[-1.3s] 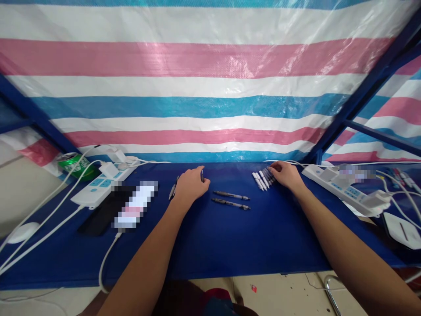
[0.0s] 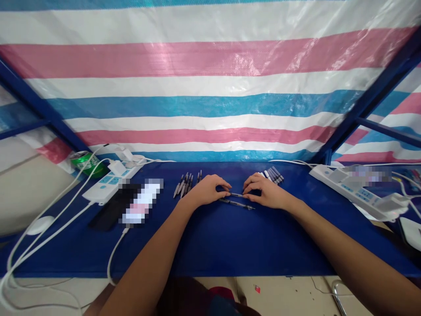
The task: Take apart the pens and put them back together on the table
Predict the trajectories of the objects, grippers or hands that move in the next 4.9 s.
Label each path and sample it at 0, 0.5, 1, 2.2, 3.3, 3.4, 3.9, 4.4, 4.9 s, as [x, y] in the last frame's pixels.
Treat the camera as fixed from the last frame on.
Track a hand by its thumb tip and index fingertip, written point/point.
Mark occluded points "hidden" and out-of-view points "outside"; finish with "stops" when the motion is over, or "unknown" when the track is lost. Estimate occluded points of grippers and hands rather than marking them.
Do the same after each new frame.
black pen with refill: [236, 195] [237, 184] [236, 183] [236, 185] hidden hidden [207, 178] [204, 177] [202, 176]
clear pen barrel: [246, 196] [248, 183] [249, 182] [250, 184] [281, 165] [281, 166] [282, 171] [280, 174] [280, 174]
black pen with refill: [236, 204] [236, 204] [236, 204] [236, 204] [236, 204] [236, 204] [236, 204] [236, 204] [234, 189]
clear pen barrel: [247, 206] [247, 206] [247, 206] [247, 206] [247, 206] [247, 206] [247, 206] [247, 206] [249, 187]
left hand: [229, 195]/[233, 191] [232, 188]/[235, 186] [233, 187]/[236, 185] [233, 189]/[238, 187] [212, 176]/[211, 161] [211, 176]/[211, 162] [208, 178]/[208, 177] [205, 171]/[205, 172] [236, 196]/[234, 193]
right hand: [245, 200]/[243, 198] [247, 183]/[246, 185] [246, 185]/[243, 179] [244, 188]/[243, 183] [281, 164]/[283, 163] [281, 166]/[282, 164] [283, 170]/[279, 167] [251, 192]/[248, 187] [246, 190]/[244, 191]

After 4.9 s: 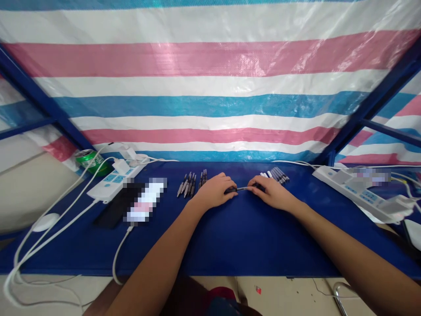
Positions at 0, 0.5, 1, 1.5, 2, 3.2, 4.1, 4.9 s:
black pen with refill: [238, 189] [240, 183] [240, 184] [239, 186] [234, 182] [208, 180] [209, 179] [209, 184]
clear pen barrel: [253, 187] [253, 183] [253, 184] [253, 185] [259, 176] [281, 168] [284, 172] hidden
left hand: [239, 195]/[237, 192] [237, 188]/[238, 187] [238, 188]/[240, 187] [239, 190]/[240, 190] [232, 184]/[234, 183] [213, 173]/[207, 169] [214, 176]/[212, 173] [185, 180]/[180, 173]
right hand: [250, 190]/[248, 190] [251, 185]/[248, 183] [248, 188]/[245, 183] [249, 190]/[245, 186] [258, 179]/[254, 173] [280, 169]/[279, 169] [277, 171]/[282, 166] [262, 196]/[257, 175]

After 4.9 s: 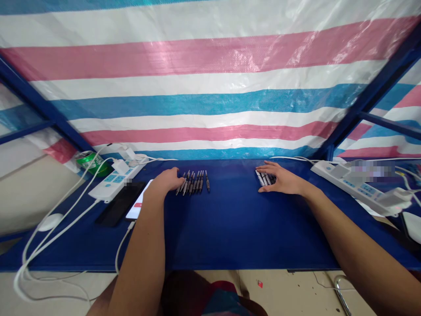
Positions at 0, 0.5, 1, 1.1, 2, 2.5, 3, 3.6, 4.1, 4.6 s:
gray pen grip with refill: [180, 185] [182, 177] [230, 175] [234, 177] [232, 179] [228, 176] [229, 176] [231, 182] [233, 177] [233, 174]
white pen barrel: [259, 178] [259, 178] [259, 183] [260, 183] [250, 181] [252, 181] [250, 181] [246, 183] [249, 176] [251, 173]
left hand: [184, 179]/[179, 172] [184, 178]/[182, 174] [227, 178]/[234, 174] [231, 181]/[237, 176] [225, 178]/[229, 176] [221, 176]/[225, 175] [221, 177]/[226, 176] [228, 182]/[233, 182] [231, 179]/[232, 173] [232, 175]/[234, 173]
right hand: [260, 192]/[254, 172] [254, 187]/[250, 173] [254, 181]/[252, 181] [255, 180]/[252, 179] [253, 184]/[248, 182] [257, 184]/[252, 182] [255, 184]/[250, 183] [251, 185]/[248, 185] [251, 174]/[253, 174] [252, 176]/[252, 172]

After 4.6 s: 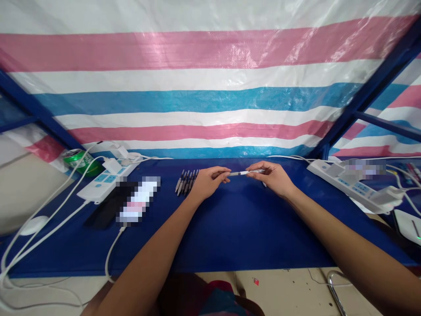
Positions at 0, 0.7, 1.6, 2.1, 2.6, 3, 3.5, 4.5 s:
left hand: [229, 175]/[231, 172] [229, 170]/[231, 170] [232, 175]/[233, 177] [230, 171]/[227, 187] [234, 174]/[234, 181] [235, 177]/[235, 173] [235, 180]/[235, 170] [235, 180]/[236, 170]

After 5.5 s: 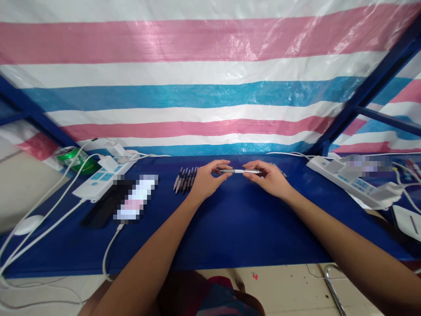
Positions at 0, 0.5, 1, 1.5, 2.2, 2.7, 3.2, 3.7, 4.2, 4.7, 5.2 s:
black pen grip with refill: hidden hidden [204, 173] [209, 167] [230, 177] [229, 180] [228, 174] [225, 171] [210, 160] [208, 172] [211, 179]
white pen barrel: hidden hidden [261, 177] [256, 172] [246, 175] [244, 180] [244, 176] [247, 172] [253, 168] stops
left hand: [231, 174]/[230, 163] [213, 168]/[215, 162] [209, 174]/[203, 176] [211, 169]/[208, 171] [229, 180]/[236, 178] [236, 183]/[232, 172] [228, 168]/[228, 174] [226, 170]/[226, 168] [207, 158]/[205, 158] [205, 169]/[204, 170] [205, 186]/[207, 177]
right hand: [246, 176]/[243, 169] [246, 173]/[241, 169] [255, 167]/[254, 165] [253, 172]/[259, 174] [245, 179]/[240, 175] [241, 184]/[233, 181] [243, 179]/[237, 174] [244, 176]/[241, 172] [250, 169]/[247, 166] stops

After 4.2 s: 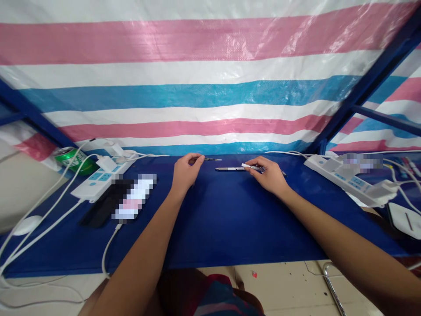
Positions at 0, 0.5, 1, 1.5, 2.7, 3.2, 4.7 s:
black pen grip with refill: [208, 160] [206, 172] [209, 178] hidden hidden hidden hidden
white pen barrel: [251, 167] [249, 169] [249, 169] [250, 169] [245, 172] [241, 176] [242, 176]
gray pen grip with refill: hidden hidden hidden [177, 182] [221, 172] [224, 175] [226, 174]
left hand: [205, 157]/[203, 158] [203, 168]/[202, 170] [203, 185]/[205, 177] [184, 164]/[179, 162] [220, 174]/[226, 173] [227, 177]/[232, 170] [229, 176]/[229, 168]
right hand: [247, 168]/[245, 165] [246, 170]/[244, 168] [245, 170]/[243, 168] [245, 171]/[243, 169] [243, 175]/[239, 171] [240, 179]/[235, 176] [241, 180]/[236, 173]

